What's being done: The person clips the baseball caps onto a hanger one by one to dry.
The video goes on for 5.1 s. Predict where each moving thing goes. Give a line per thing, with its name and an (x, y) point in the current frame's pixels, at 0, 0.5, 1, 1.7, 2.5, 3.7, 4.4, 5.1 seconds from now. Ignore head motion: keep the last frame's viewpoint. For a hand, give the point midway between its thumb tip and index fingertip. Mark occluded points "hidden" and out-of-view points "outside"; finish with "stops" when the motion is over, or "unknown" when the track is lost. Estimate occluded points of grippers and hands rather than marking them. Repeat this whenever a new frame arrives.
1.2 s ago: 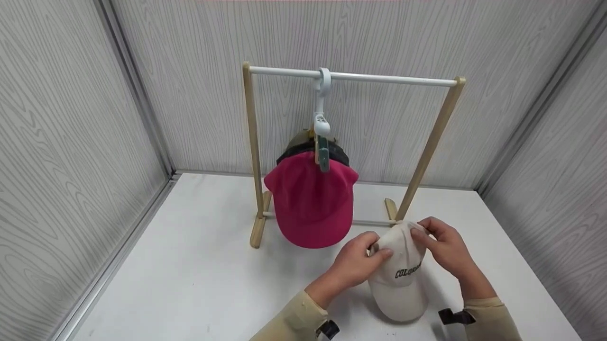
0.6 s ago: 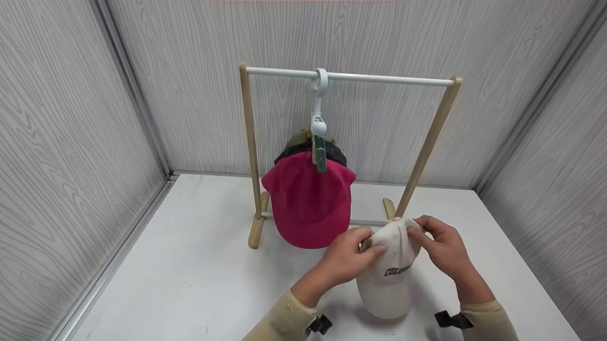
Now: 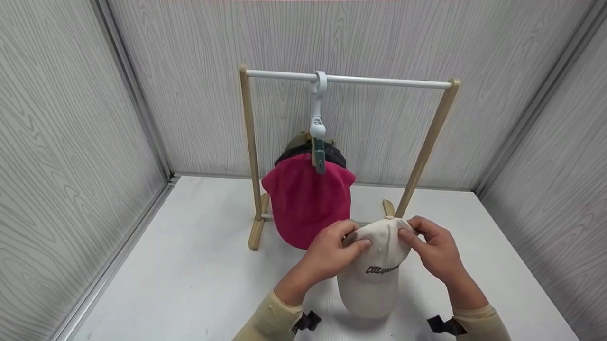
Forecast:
white COLORADO baseball cap: (373, 267) (361, 262) (348, 256) (331, 250) (318, 245) (312, 232) stops
left hand: (361, 238) (348, 232) (334, 225) (313, 220) (310, 205) (309, 188) stops
right hand: (396, 228) (384, 221) (372, 215) (350, 208) (331, 200) (326, 183) (313, 158) (300, 147)

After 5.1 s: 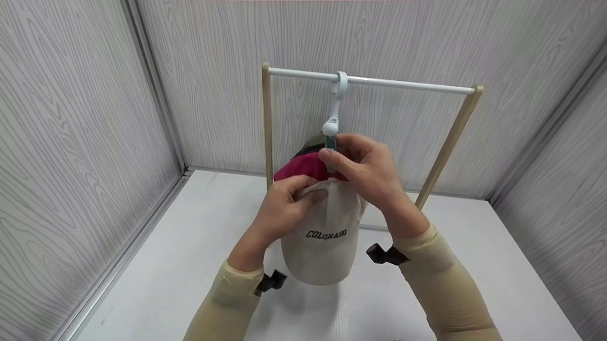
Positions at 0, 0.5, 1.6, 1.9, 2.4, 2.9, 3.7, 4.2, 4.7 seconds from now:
white COLORADO baseball cap: (322, 231) (321, 231) (326, 227) (327, 225) (330, 224) (335, 223) stops
left hand: (322, 190) (321, 190) (323, 188) (324, 186) (327, 182) (329, 177) (328, 181) (325, 184) (314, 189)
right hand: (319, 146) (325, 149) (334, 146) (332, 146) (334, 147) (336, 148) (340, 155) (341, 160) (348, 171)

